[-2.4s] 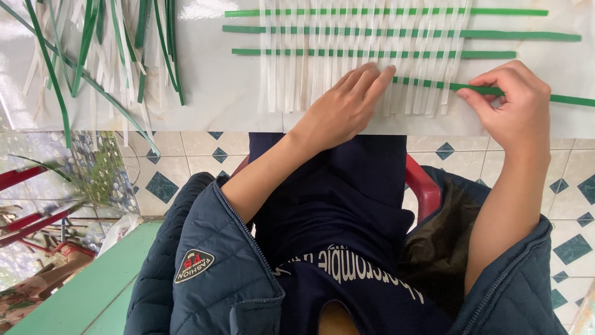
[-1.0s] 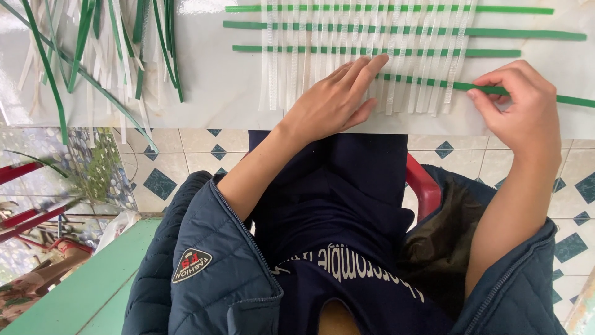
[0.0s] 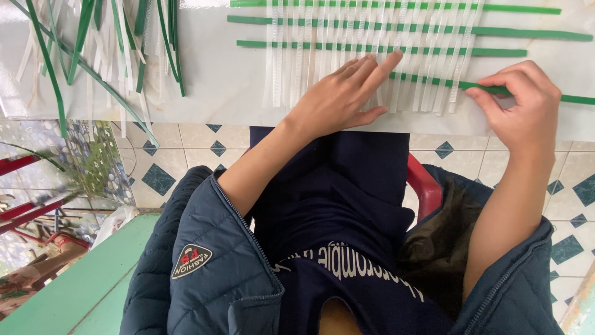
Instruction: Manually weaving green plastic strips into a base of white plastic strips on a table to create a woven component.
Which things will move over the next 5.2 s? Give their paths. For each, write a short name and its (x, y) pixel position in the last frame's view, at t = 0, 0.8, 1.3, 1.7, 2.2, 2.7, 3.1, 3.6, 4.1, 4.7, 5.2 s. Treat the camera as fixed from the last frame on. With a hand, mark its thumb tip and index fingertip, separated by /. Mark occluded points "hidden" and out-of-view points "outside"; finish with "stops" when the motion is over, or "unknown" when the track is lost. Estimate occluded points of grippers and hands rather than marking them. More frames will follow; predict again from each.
left hand: (386, 108)/(396, 55) (360, 106)/(386, 60) (364, 95)/(373, 66) (366, 90)/(377, 67) (374, 101)/(375, 66) (361, 116)/(375, 59) (351, 110)/(368, 56) (344, 95)/(374, 62) (350, 88)/(382, 71) (350, 86)/(381, 69) (353, 100)/(370, 65)

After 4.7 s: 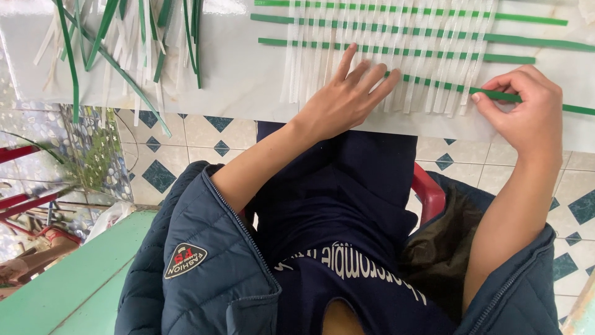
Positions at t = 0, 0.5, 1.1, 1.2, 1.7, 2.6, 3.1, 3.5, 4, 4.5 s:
left hand: (365, 88)/(397, 72) (366, 101)/(386, 67) (367, 106)/(366, 87) (366, 108)/(366, 86) (358, 78)/(365, 87) (361, 82)/(373, 89) (356, 84)/(370, 94) (351, 92)/(366, 99) (356, 105)/(363, 113) (365, 134)/(359, 139)

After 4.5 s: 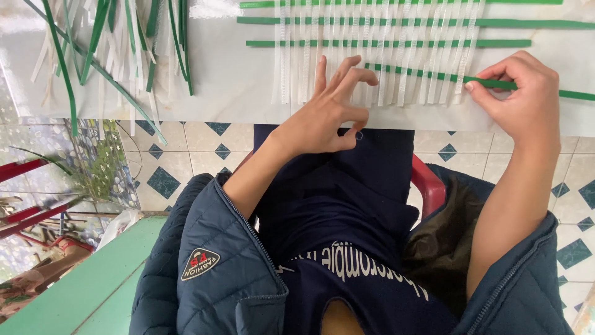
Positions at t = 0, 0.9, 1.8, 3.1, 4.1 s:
left hand: (356, 129)/(351, 135) (392, 126)/(400, 122) (343, 90)/(373, 59) (345, 58)/(362, 65) (370, 141)/(378, 136)

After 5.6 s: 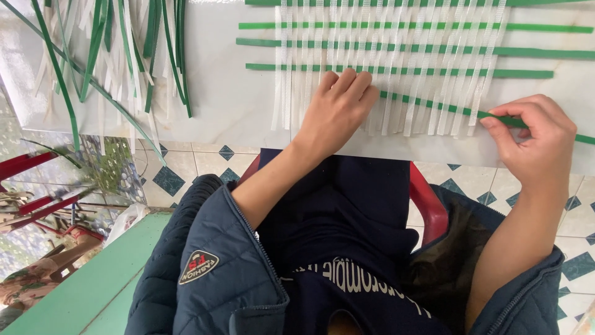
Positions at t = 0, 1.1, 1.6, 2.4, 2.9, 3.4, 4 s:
left hand: (345, 87)/(359, 100) (368, 161)/(370, 165) (427, 198)/(457, 209) (353, 124)/(373, 99) (350, 115)/(379, 94) (361, 110)/(385, 99) (355, 110)/(386, 98)

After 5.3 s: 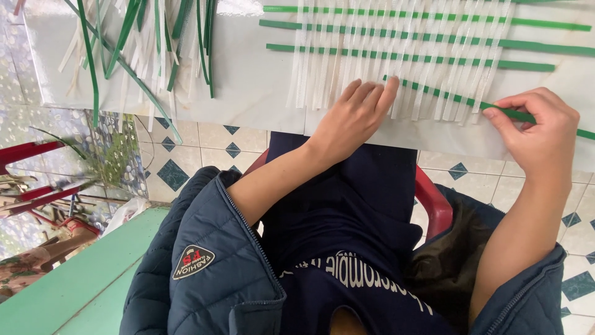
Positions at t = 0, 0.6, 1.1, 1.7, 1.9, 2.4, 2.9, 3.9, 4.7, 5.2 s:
left hand: (372, 99)/(393, 79) (363, 97)/(389, 79) (367, 98)/(394, 75) (379, 98)/(401, 73) (380, 100)/(403, 76) (378, 102)/(404, 85) (374, 103)/(396, 85) (385, 107)/(384, 74) (375, 112)/(386, 76) (356, 100)/(384, 64)
right hand: (486, 107)/(499, 108) (486, 107)/(500, 108) (486, 108)/(499, 108) (486, 108)/(499, 108) (487, 108)/(500, 108) (487, 107)/(500, 108) (487, 107)/(500, 109) (493, 107)/(497, 100) (493, 96)/(496, 96) (494, 100)/(495, 97)

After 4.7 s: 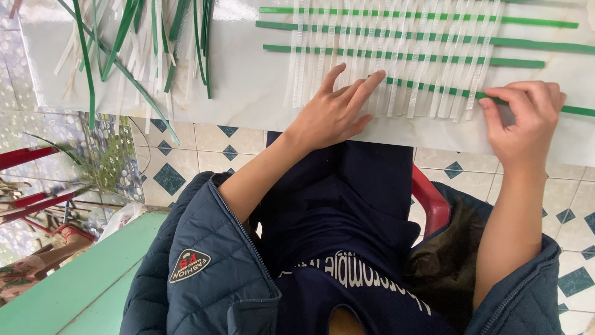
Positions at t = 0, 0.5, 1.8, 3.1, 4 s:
left hand: (371, 110)/(381, 74) (351, 99)/(378, 63) (353, 96)/(367, 83) (350, 104)/(361, 96) (352, 93)/(365, 83)

